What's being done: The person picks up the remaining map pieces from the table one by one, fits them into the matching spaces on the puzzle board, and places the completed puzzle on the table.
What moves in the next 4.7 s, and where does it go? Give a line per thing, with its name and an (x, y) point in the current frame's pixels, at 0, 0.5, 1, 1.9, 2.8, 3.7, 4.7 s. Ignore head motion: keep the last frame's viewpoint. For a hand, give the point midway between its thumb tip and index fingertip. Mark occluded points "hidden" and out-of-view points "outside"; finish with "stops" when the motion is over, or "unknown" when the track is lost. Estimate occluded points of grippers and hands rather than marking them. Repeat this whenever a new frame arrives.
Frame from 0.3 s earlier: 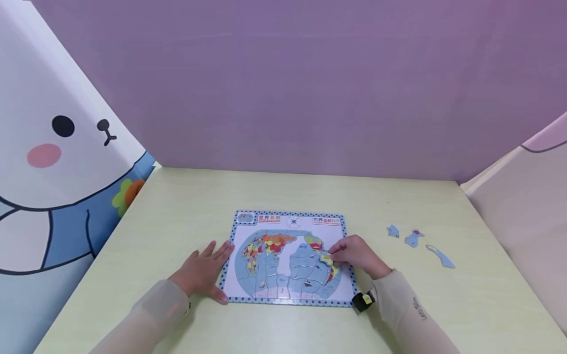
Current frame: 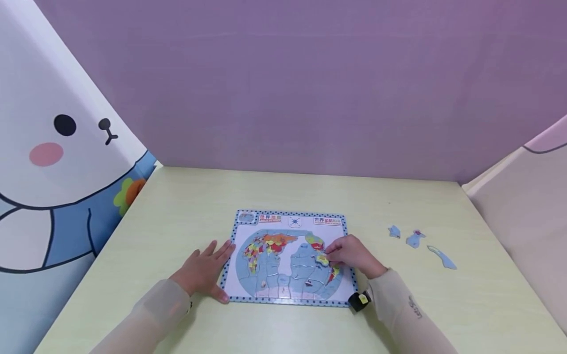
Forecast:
yellow and blue Australia puzzle piece: (322, 260) (313, 262) (303, 263) (288, 267) (285, 269) stops
right hand: (324, 258) (314, 259) (303, 261) (288, 264) (285, 267) stops

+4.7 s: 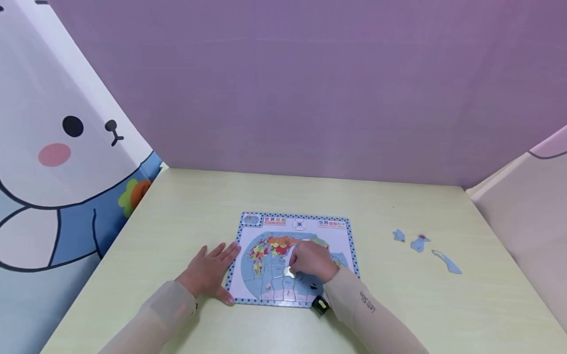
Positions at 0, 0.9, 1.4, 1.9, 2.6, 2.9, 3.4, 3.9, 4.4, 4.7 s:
right hand: (288, 273) (287, 271) (296, 265) (304, 258) (314, 259) (315, 257) (321, 255) (338, 252) (358, 252) (374, 253)

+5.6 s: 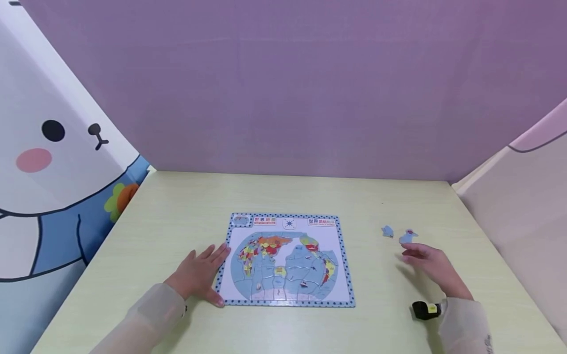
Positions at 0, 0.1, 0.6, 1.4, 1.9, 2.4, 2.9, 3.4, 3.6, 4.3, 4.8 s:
long curved blue puzzle piece: (435, 255) (435, 255) (435, 255) (434, 253) (436, 254) (436, 256) (435, 258) (433, 259) (432, 258) (423, 259) (412, 256)
right hand: (400, 252) (404, 253) (423, 256) (435, 253) (437, 254) (437, 262) (438, 264) (440, 264) (440, 264) (431, 265) (418, 262)

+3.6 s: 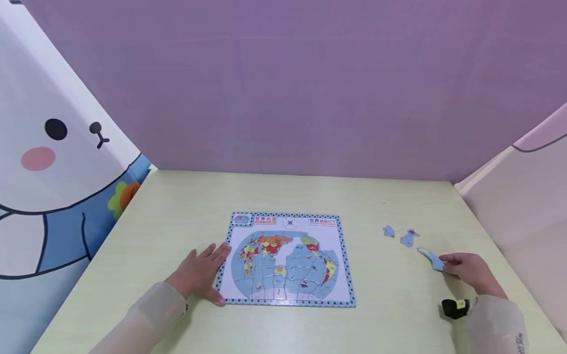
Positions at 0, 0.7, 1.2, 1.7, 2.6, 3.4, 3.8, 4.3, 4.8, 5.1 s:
long curved blue puzzle piece: (432, 258) (423, 258) (411, 255) (395, 249) (374, 246) (358, 244) (353, 243) (346, 242) (339, 240) (336, 238)
right hand: (442, 264) (432, 266) (420, 263) (403, 257) (382, 254) (364, 250) (359, 249) (352, 248) (345, 246) (342, 244)

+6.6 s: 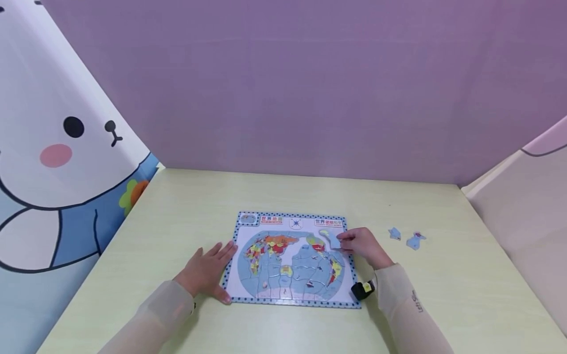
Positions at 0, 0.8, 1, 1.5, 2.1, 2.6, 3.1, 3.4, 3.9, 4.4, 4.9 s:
right hand: (338, 243) (332, 243) (332, 243) (331, 244) (329, 245) (331, 244) (351, 232) (362, 231) (384, 230) (395, 236) (395, 234)

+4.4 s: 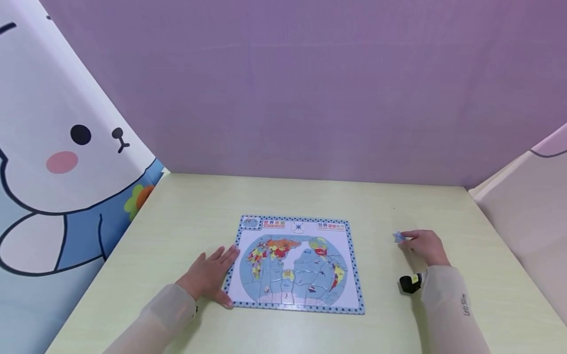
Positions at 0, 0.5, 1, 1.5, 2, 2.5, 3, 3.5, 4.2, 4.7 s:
small blue puzzle piece: (399, 237) (399, 237) (397, 236) (392, 237) (384, 241) (376, 243) (357, 247) (344, 248) (319, 251) (299, 256)
right hand: (400, 240) (401, 238) (399, 240) (396, 240) (386, 239) (380, 242) (361, 245) (347, 246) (321, 247) (300, 252)

